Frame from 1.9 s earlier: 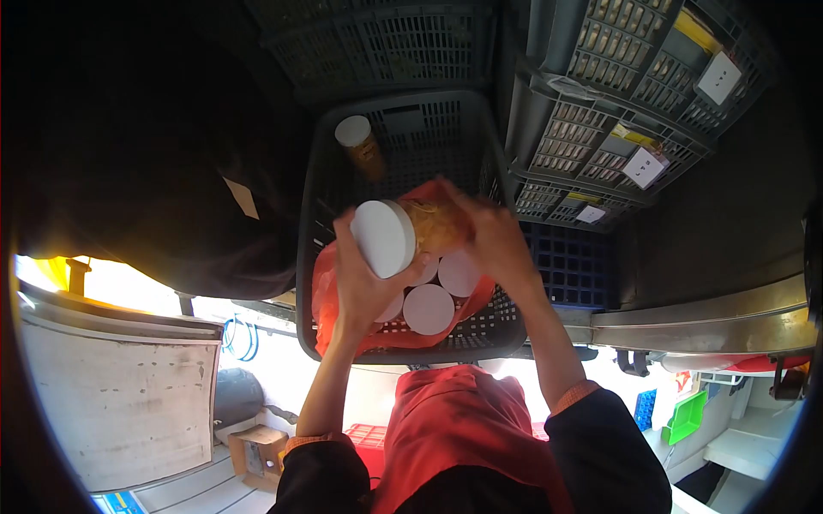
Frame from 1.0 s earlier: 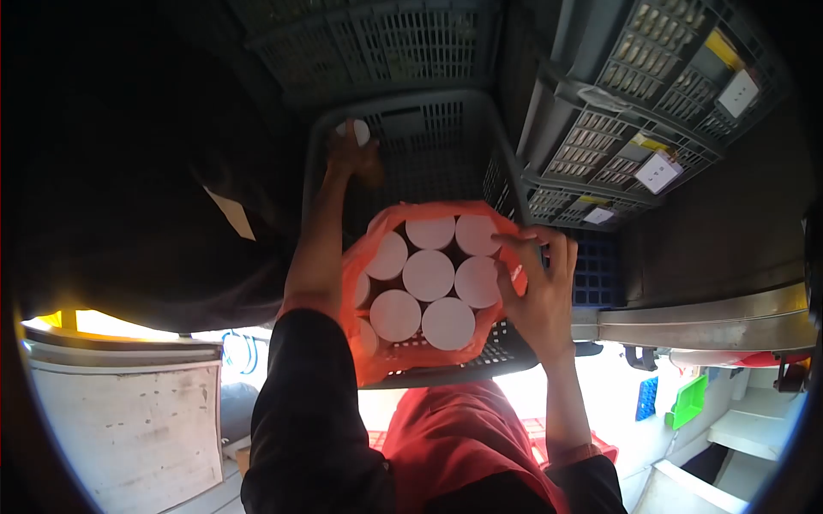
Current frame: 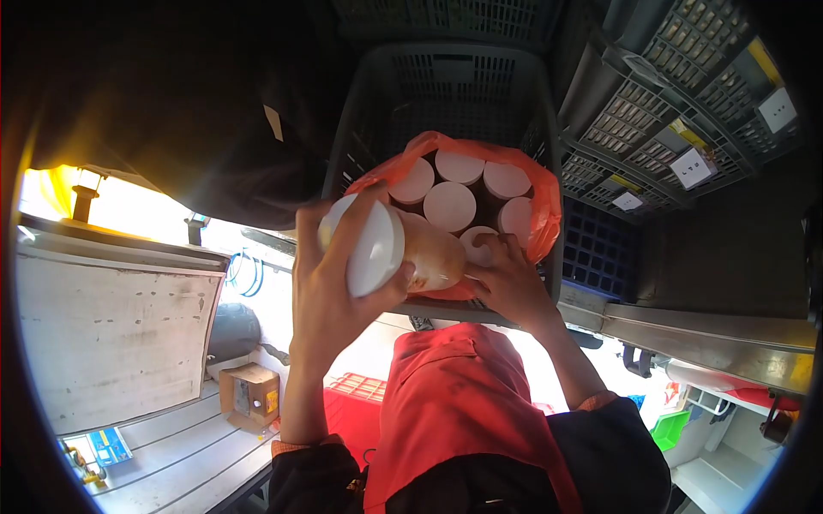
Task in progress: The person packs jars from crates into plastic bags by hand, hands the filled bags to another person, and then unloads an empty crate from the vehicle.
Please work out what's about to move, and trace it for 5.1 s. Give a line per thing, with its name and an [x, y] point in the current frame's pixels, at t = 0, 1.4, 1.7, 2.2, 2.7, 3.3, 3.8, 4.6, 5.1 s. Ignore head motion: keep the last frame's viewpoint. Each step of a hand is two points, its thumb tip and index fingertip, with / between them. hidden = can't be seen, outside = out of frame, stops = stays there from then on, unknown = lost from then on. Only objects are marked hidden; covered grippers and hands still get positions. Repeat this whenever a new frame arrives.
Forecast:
white-lidded jar of yellow food: [393, 251] [419, 266] [403, 268] [403, 268] hidden hidden hidden hidden hidden
orange plastic bag: [460, 212] [444, 219] [443, 227] [421, 220] [410, 216] [415, 222] [427, 202] [273, 421] outside
left hand: [397, 273]/[371, 192] [439, 280]/[429, 240] [357, 252]/[329, 232] [294, 186]/[311, 188] [465, 200]/[433, 179] [403, 317]/[387, 288] [381, 411]/[378, 399] [414, 434]/[391, 408] [372, 500]/[367, 468]
right hand: [477, 281]/[469, 269] [496, 297]/[488, 286] [526, 260]/[539, 248] [529, 149]/[513, 161] [422, 154]/[413, 175] [437, 174]/[439, 181] [445, 127]/[452, 130] unknown

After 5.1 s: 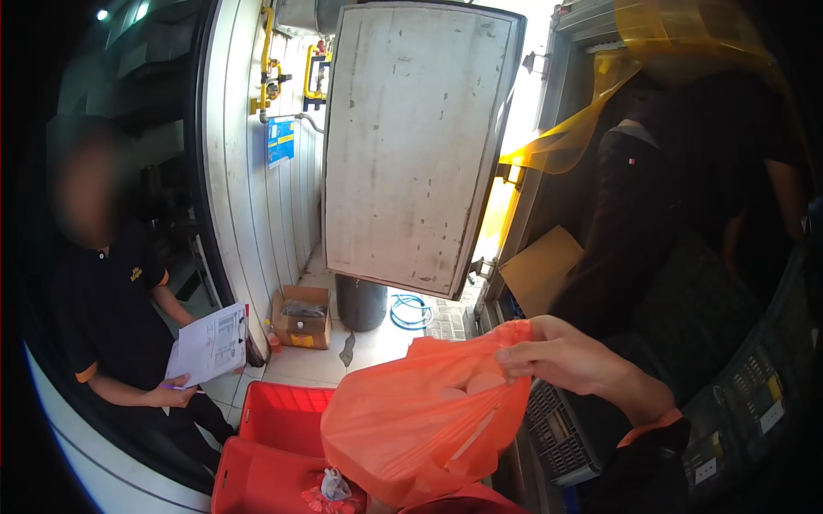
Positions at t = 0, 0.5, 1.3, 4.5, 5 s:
orange plastic bag: [424, 418] [316, 453] [284, 425] hidden hidden
left hand: [379, 436]/[406, 429] [297, 455]/[314, 447] [297, 479]/[306, 467] unknown
right hand: [502, 338]/[494, 348] [294, 409]/[324, 418] [212, 357]/[225, 366] unknown

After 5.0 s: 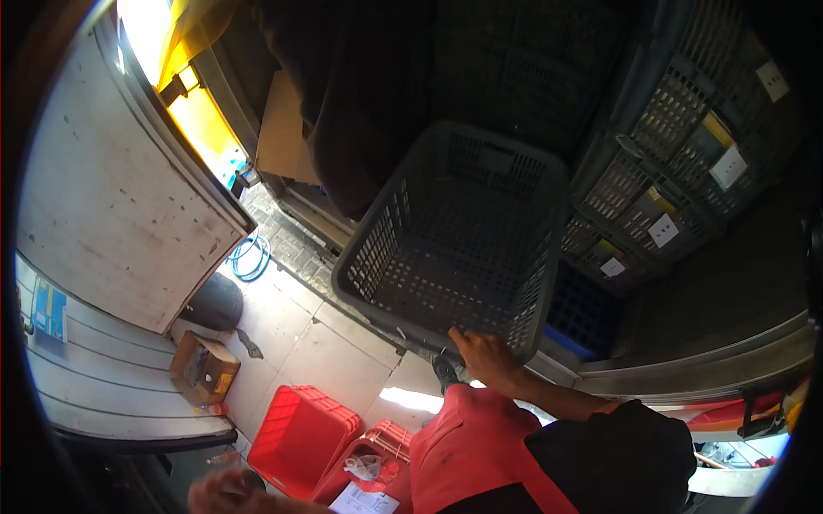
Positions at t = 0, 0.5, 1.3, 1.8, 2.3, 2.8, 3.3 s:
gray perforated plastic crate: hidden [452, 252] [427, 402] [420, 506] [463, 503] [494, 487] outside

